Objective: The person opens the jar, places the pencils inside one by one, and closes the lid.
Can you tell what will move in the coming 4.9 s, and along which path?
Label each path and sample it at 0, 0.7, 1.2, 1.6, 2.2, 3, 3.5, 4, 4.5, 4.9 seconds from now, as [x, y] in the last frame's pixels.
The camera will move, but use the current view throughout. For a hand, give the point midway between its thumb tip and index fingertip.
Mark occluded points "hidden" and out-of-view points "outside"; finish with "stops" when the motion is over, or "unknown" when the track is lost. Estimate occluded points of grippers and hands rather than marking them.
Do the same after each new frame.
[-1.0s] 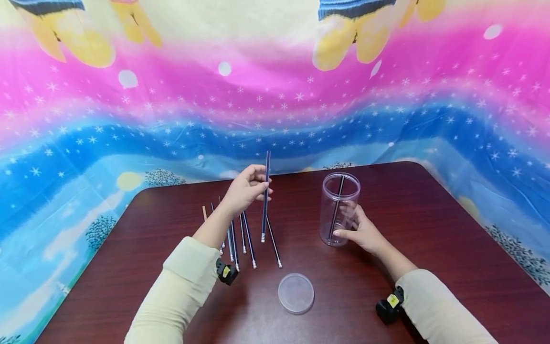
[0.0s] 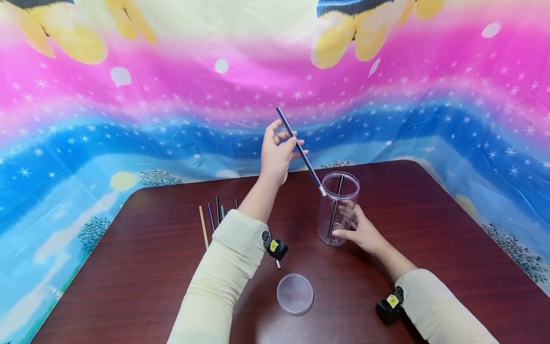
blue striped pencil: [301, 151] [316, 156] [322, 170] [323, 172] [328, 198] [328, 202] stops
left hand: [293, 127] [308, 132] [321, 148] [323, 153] [331, 157] [330, 164] [331, 164] [336, 163] [323, 167] [307, 176]

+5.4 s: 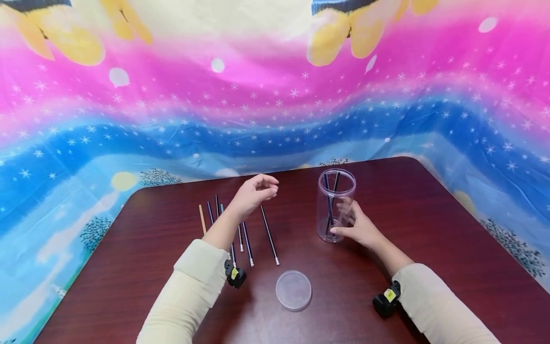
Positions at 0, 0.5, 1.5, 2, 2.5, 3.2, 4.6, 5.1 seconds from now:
yellow pencil: [205, 229] [205, 229] [205, 229] [205, 229] [205, 228] [188, 235] [246, 188] [267, 182]
left hand: [279, 187] [252, 200] [210, 212] [204, 216] [204, 219] [194, 227] [248, 176] [270, 165]

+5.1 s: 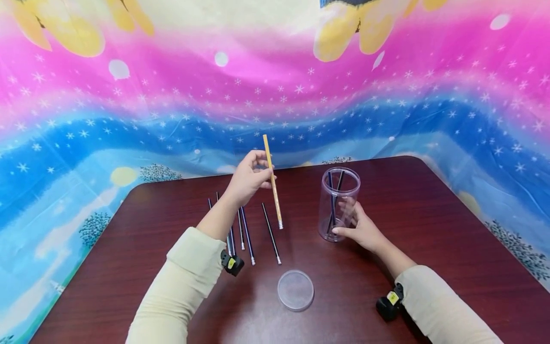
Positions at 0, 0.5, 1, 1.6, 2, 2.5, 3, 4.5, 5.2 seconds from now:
yellow pencil: [273, 182] [295, 160] [308, 143] [326, 168] [324, 170] [324, 174] [326, 176] [336, 199] [336, 199]
left hand: [274, 163] [293, 142] [303, 128] [326, 152] [328, 154] [324, 152] [319, 140] [326, 159] [303, 174]

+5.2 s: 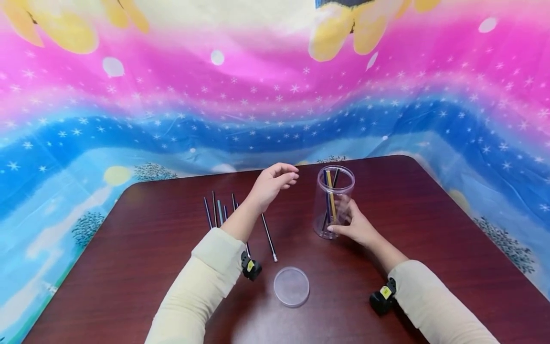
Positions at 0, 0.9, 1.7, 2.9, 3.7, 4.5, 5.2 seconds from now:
blue striped pencil: [210, 222] [210, 222] [210, 222] [211, 222] [198, 228] [214, 207] [243, 192]
left hand: [299, 172] [250, 197] [216, 207] [209, 216] [202, 224] [215, 202] [245, 188]

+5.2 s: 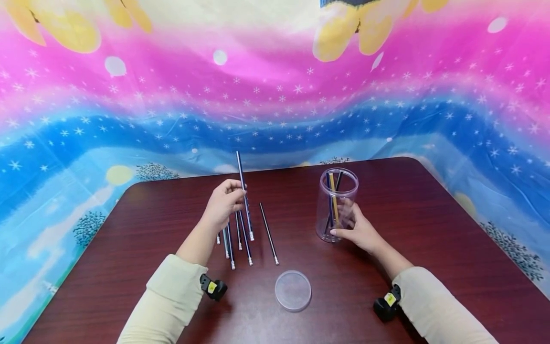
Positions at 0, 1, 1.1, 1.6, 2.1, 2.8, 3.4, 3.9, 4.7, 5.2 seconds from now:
blue striped pencil: [245, 195] [296, 161] [299, 157] [311, 145] [322, 155] [320, 168] [324, 176] [325, 176] [329, 201] [329, 201]
left hand: [247, 189] [297, 155] [300, 151] [314, 139] [323, 149] [322, 152] [330, 147] [331, 140] [340, 155] [329, 159]

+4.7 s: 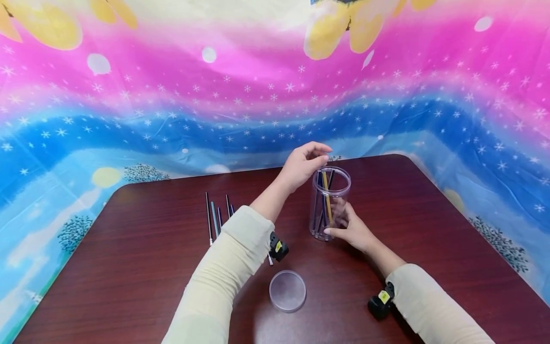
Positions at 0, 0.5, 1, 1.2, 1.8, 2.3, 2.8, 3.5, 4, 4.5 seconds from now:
black striped pencil: [209, 219] [209, 219] [209, 219] [209, 219] [209, 219] [209, 219] [209, 219] [209, 219] [204, 219] [196, 223]
left hand: [333, 154] [321, 158] [298, 170] [286, 176] [245, 191] [221, 202] [210, 209] [208, 217] [207, 217] [201, 224]

